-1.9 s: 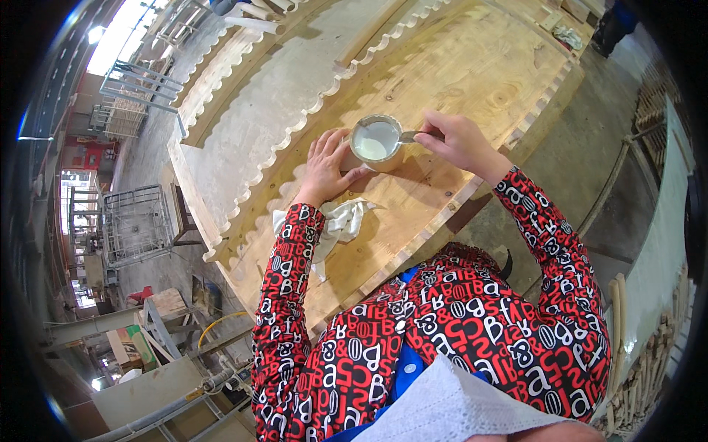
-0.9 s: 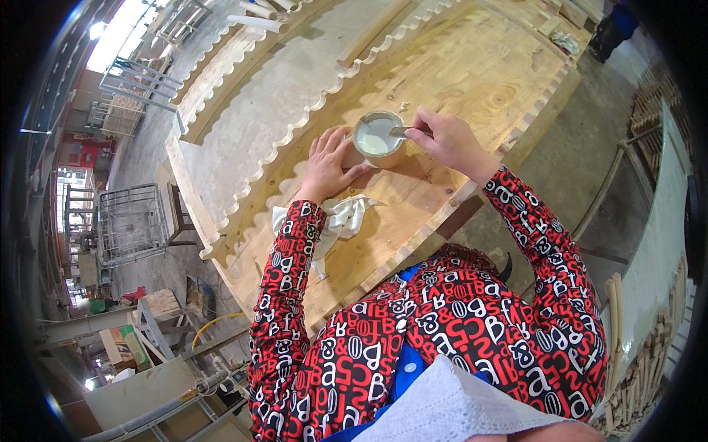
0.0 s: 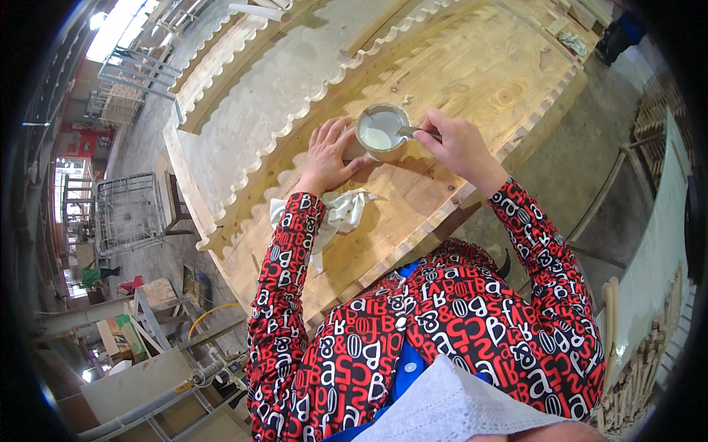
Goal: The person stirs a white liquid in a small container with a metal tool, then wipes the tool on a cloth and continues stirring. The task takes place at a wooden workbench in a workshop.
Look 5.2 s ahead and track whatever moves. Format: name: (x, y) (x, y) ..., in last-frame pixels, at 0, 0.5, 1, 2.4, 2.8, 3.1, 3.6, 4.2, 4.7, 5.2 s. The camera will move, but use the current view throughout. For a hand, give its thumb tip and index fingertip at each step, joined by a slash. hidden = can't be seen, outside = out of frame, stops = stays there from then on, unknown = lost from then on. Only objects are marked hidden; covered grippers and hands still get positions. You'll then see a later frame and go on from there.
flat metal tool: (412, 131) (417, 135) (399, 117) (398, 129) (409, 117) (393, 124) (408, 142) (392, 118) (406, 125) (393, 113)
left hand: (371, 159)/(356, 126) (368, 158)/(356, 126) (364, 156)/(345, 127) (358, 159)/(340, 130) (357, 159)/(341, 128) (357, 159)/(337, 132) (357, 156)/(338, 129) (358, 156)/(339, 129) (361, 155)/(343, 127) (362, 153)/(346, 125)
right hand: (418, 133)/(430, 129) (423, 137)/(434, 135) (407, 116)/(419, 116) (403, 131)/(416, 128) (412, 118)/(425, 118) (398, 124)/(412, 123) (412, 140)/(425, 136) (397, 120)/(409, 119) (412, 129)/(425, 130) (396, 113)/(410, 111)

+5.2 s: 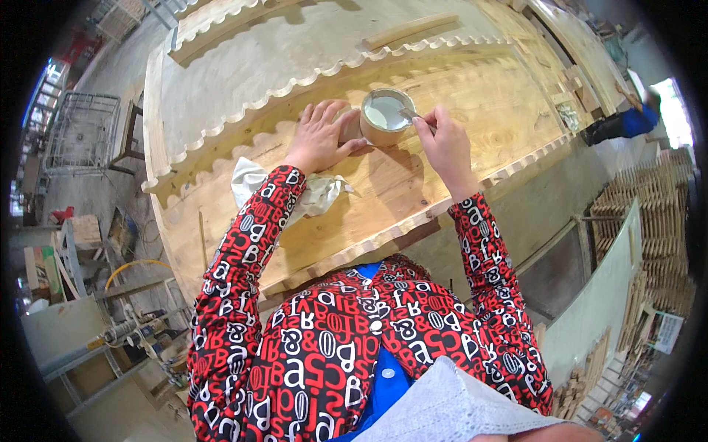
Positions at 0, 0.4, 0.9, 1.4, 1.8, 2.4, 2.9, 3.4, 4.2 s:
flat metal tool: (412, 116) (417, 125) (414, 137) (416, 115) (418, 119) (416, 106) (416, 119) (418, 129) (412, 117)
right hand: (416, 117)/(427, 120) (419, 129)/(431, 134) (418, 141)/(427, 141) (417, 115)/(430, 120) (420, 123)/(433, 128) (420, 109)/(432, 111) (418, 123)/(431, 126) (421, 135)/(433, 141) (417, 119)/(428, 124)

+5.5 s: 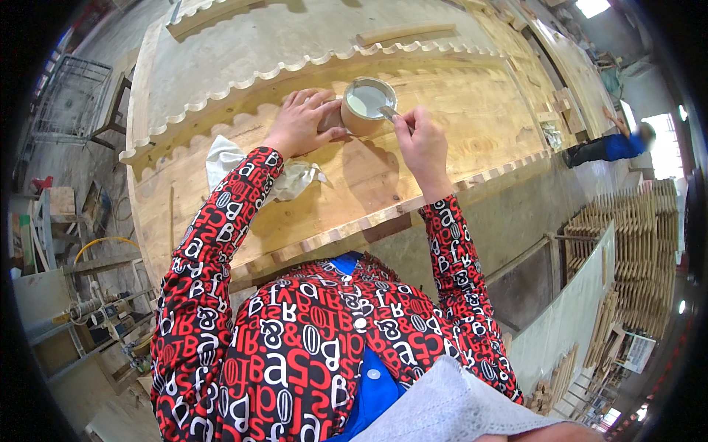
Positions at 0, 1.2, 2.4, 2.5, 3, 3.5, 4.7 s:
flat metal tool: (391, 113) (389, 105) (389, 108) (390, 109) (390, 133) (385, 104) (382, 100)
right hand: (395, 116)/(406, 121) (393, 109)/(403, 113) (393, 113)/(404, 118) (394, 114)/(405, 120) (395, 134)/(406, 135) (388, 106)/(399, 111) (384, 103)/(398, 107)

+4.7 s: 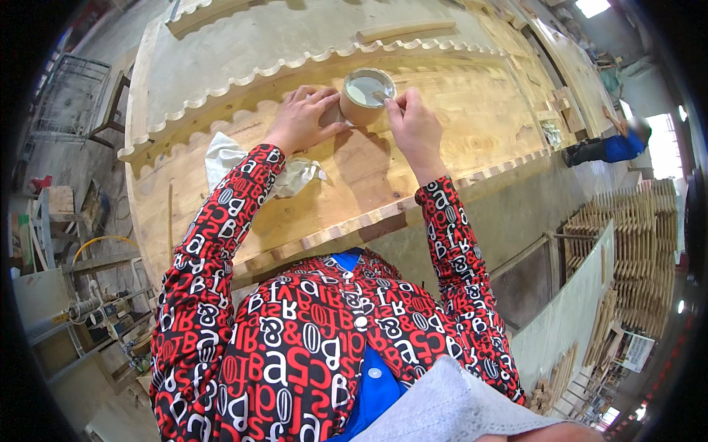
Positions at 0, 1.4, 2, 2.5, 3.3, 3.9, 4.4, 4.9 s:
flat metal tool: (384, 97) (388, 98) (392, 106) (389, 87) (391, 100) (390, 94) (396, 104) (406, 106)
small round container of white liquid: (366, 96) (366, 96) (366, 96) (366, 96) (366, 96) (366, 96) (366, 96) (377, 86)
left hand: (346, 126)/(338, 94) (346, 127)/(340, 96) (348, 124)/(339, 92) (347, 122)/(339, 91) (348, 123)/(342, 90) (347, 122)/(340, 90) (353, 104)/(350, 82) (383, 100)/(378, 95)
right hand: (386, 100)/(399, 104) (392, 98)/(404, 101) (386, 118)/(399, 121) (392, 89)/(404, 92) (392, 104)/(403, 108) (392, 98)/(404, 101) (402, 108)/(407, 113) (408, 111)/(414, 110)

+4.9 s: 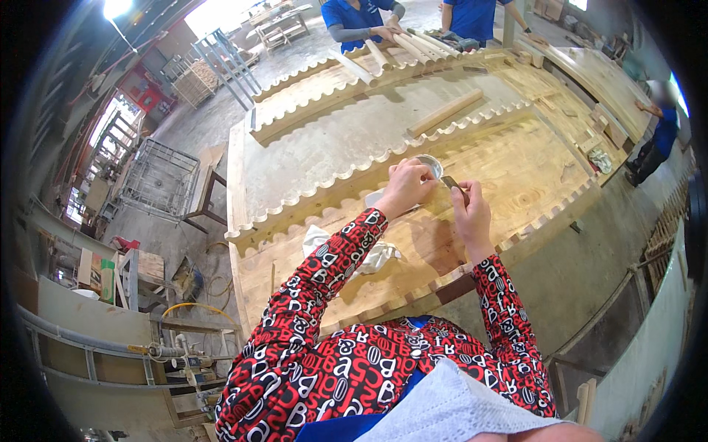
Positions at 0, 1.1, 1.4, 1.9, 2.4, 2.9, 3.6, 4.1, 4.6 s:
flat metal tool: (452, 185) (451, 169) (453, 174) (462, 171) (450, 170) (455, 167) (477, 164) (469, 164) (447, 176)
small round container of white liquid: (426, 175) (420, 177) (432, 182) (422, 185) (424, 187) (425, 196) stops
left hand: (435, 184)/(431, 181) (413, 204)/(395, 179) (417, 211)/(399, 188) (414, 213)/(396, 189) (414, 217)/(398, 190) (409, 222)/(399, 191) (384, 200)/(379, 181) (353, 231)/(350, 212) (385, 208)/(383, 189)
right hand: (454, 189)/(460, 187) (435, 179)/(448, 189) (433, 181)/(441, 188) (447, 177)/(447, 186) (441, 174)/(445, 178) (450, 169)/(450, 176) (453, 167)/(455, 169) (457, 167)/(450, 166) (443, 183)/(447, 179)

